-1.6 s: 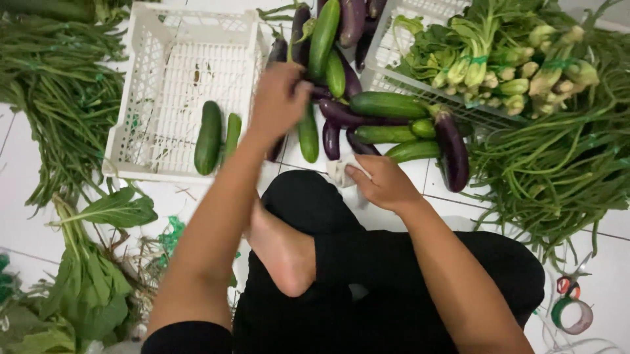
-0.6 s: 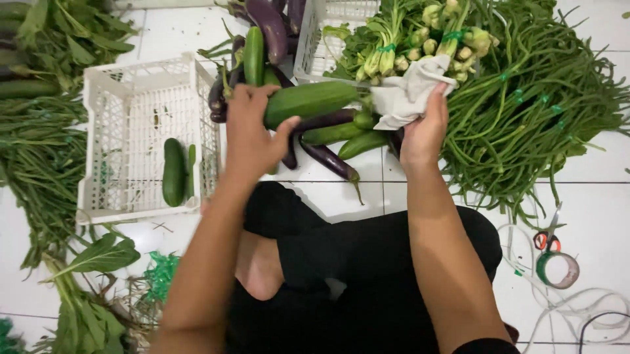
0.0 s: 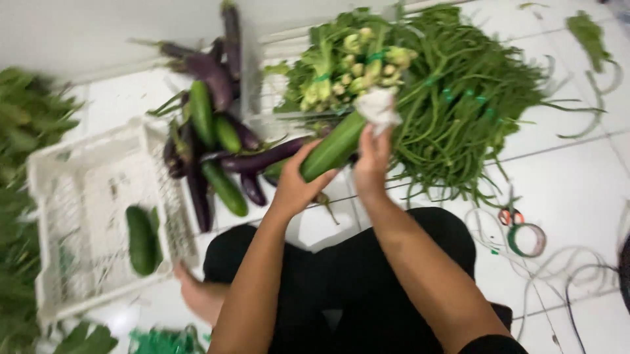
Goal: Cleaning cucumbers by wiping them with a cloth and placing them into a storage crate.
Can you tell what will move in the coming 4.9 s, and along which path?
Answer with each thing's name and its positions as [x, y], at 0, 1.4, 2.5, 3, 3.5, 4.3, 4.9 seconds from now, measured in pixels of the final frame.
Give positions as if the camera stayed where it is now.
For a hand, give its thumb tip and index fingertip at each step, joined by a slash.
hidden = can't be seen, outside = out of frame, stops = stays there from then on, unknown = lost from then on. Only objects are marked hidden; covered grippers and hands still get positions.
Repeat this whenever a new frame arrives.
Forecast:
large green cucumber: [335, 146] [308, 128] [338, 154] [338, 156] [329, 153] [299, 125] [331, 159]
white wiping cloth: [378, 108] [318, 139] [369, 115] [360, 114] [357, 121] [297, 158] [353, 125]
left hand: [336, 174]/[324, 142] [300, 173]/[292, 148] [331, 187]/[316, 155] [321, 188]/[311, 161] [334, 186]/[318, 148] [282, 166]/[287, 145] [330, 193]/[315, 156]
right hand: [366, 126]/[378, 107] [308, 158]/[312, 126] [364, 124]/[360, 111] [357, 129]/[353, 114] [354, 140]/[358, 125] [294, 171]/[296, 136] [343, 127]/[370, 93]

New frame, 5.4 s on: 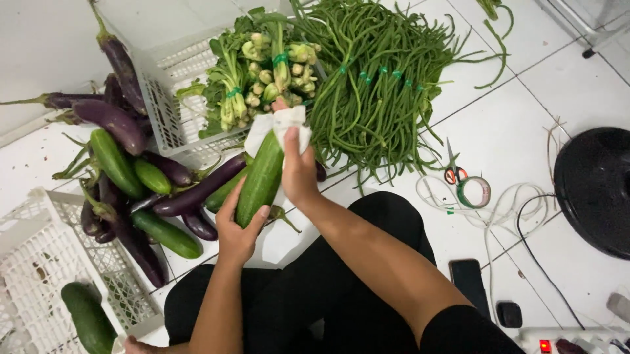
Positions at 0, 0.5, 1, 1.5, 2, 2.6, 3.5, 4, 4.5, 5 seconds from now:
large green cucumber: [263, 175] [210, 150] [266, 171] [266, 180] [231, 162] [256, 172] [250, 182] [262, 174] [245, 184] [264, 176]
white wiping cloth: [281, 128] [223, 192] [301, 123] [283, 136] [239, 175] [284, 128] [260, 139] [273, 119] [246, 158] [294, 124]
left hand: [268, 207]/[246, 176] [200, 198]/[196, 168] [282, 210]/[246, 163] [279, 210]/[248, 170] [212, 201]/[217, 167] [261, 202]/[242, 171] [253, 201]/[239, 173] [263, 200]/[246, 170] [250, 197]/[236, 170] [261, 201]/[248, 171]
right hand: [281, 109]/[280, 103] [217, 200]/[219, 154] [317, 110]/[289, 94] [281, 117]/[268, 137] [226, 181]/[243, 132] [270, 131]/[285, 97] [250, 137]/[243, 110] [270, 117]/[252, 96] [232, 157]/[221, 122] [307, 108]/[304, 98]

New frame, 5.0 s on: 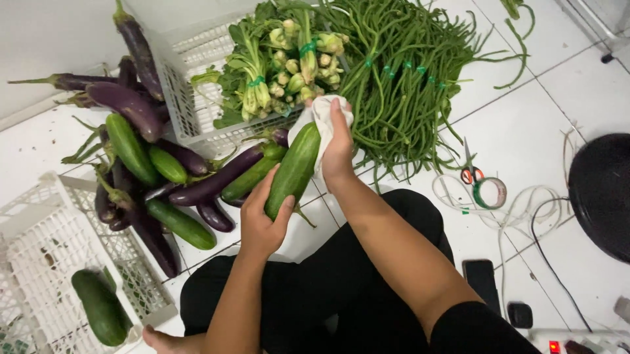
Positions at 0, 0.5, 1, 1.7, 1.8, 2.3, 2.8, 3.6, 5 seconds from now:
large green cucumber: [294, 169] [291, 170] [291, 171] [294, 175] [293, 176] [288, 165] [269, 173] [246, 167] [300, 171]
white wiping cloth: [325, 118] [329, 118] [334, 116] [340, 107] [324, 118] [335, 114] [279, 134] [259, 148] [322, 114]
left hand: [291, 194]/[278, 163] [289, 195]/[276, 164] [302, 205]/[278, 169] [298, 212]/[279, 174] [299, 210]/[279, 174] [300, 197]/[272, 167] [285, 194]/[258, 167] [267, 191]/[235, 165] [310, 194]/[283, 156]
right hand: [341, 103]/[336, 92] [324, 112]/[306, 94] [314, 103]/[300, 117] [321, 111]/[318, 94] [309, 122]/[296, 103] [325, 85]/[322, 102] [269, 146]/[266, 111] [258, 159]/[262, 111] [320, 109]/[310, 95]

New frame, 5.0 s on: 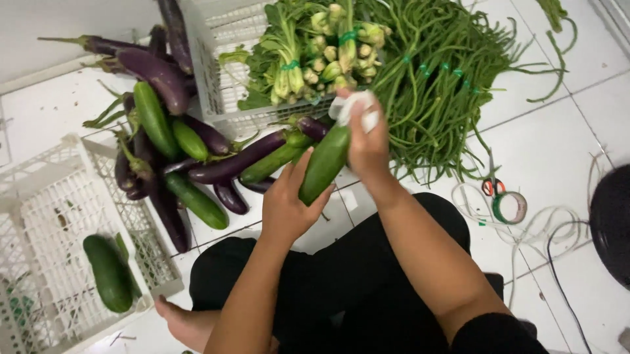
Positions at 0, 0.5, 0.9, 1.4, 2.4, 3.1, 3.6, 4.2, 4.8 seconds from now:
large green cucumber: [326, 163] [259, 120] [302, 149] [312, 147] [280, 135] [239, 139] [312, 170] [251, 174] [312, 164]
white wiping cloth: [355, 108] [275, 169] [319, 140] [334, 120] [304, 158] [267, 179] [351, 119] [308, 202] [334, 120]
left hand: [333, 187]/[310, 147] [243, 168]/[251, 142] [286, 177]/[281, 148] [297, 176]/[293, 147] [282, 183]/[270, 152] [225, 176]/[238, 156] [307, 193]/[297, 156] [272, 191]/[246, 139] [319, 184]/[298, 156]
right hand: [355, 103]/[345, 88] [271, 194]/[260, 162] [315, 157]/[331, 102] [327, 113]/[333, 107] [302, 171]/[300, 111] [261, 184]/[268, 129] [346, 107]/[330, 121] [276, 149]/[283, 168] [358, 104]/[325, 95]

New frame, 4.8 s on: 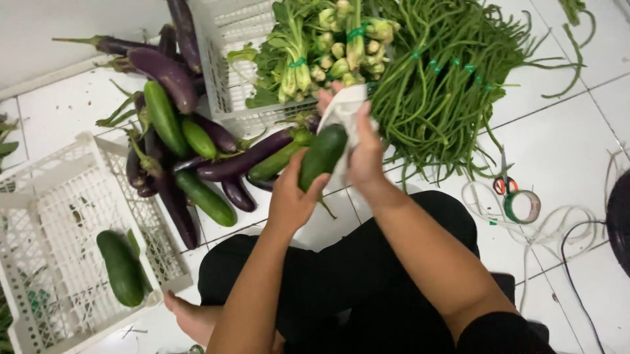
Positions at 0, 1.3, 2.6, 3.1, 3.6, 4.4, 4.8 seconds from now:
large green cucumber: [322, 157] [301, 148] [316, 157] [273, 163] [320, 162] [302, 147] [266, 148]
white wiping cloth: [345, 113] [329, 106] [334, 126] [261, 138] [329, 135] [351, 155] [324, 180]
left hand: [329, 177]/[308, 150] [318, 171]/[289, 138] [324, 179]/[300, 143] [294, 171]/[272, 145] [328, 183]/[305, 139] [302, 166]/[229, 138] [303, 162]/[253, 131]
right hand: [370, 97]/[336, 87] [344, 122]/[341, 106] [348, 114]/[329, 111] [270, 179]/[254, 148] [343, 111]/[320, 113] [361, 96]/[351, 112] [326, 128]/[312, 136]

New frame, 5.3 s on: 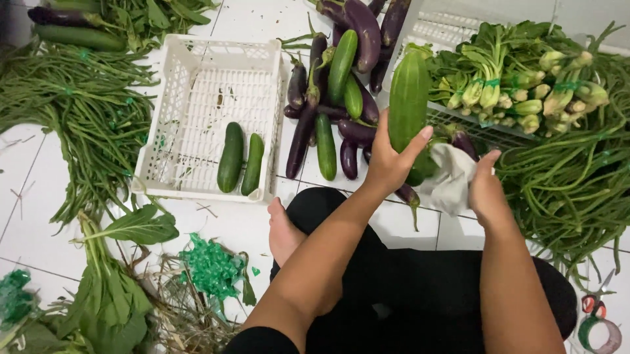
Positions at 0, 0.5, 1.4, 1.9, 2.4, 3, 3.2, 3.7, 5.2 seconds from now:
large green cucumber: [408, 106] [485, 159] [475, 166] [449, 153] [445, 161] [446, 155] [449, 159] [461, 163] [474, 175]
white wiping cloth: [451, 178] [466, 143] [505, 150] [475, 143] [473, 144] [476, 136] [480, 140] [495, 153] [503, 175]
left hand: [428, 130]/[413, 108] [469, 189]/[468, 142] [455, 186]/[472, 148] [446, 174]/[450, 131] [447, 177]/[451, 137] [456, 170]/[451, 129] [456, 174]/[457, 132] [451, 178]/[466, 141] [466, 196]/[474, 155]
right hand: [494, 147]/[471, 168] [528, 167]/[503, 143] [541, 146]/[522, 131] [501, 144]/[494, 130] [480, 140]/[460, 142] [497, 143]/[506, 124] [493, 143]/[498, 125] [540, 136]/[529, 132] [551, 146]/[536, 153]

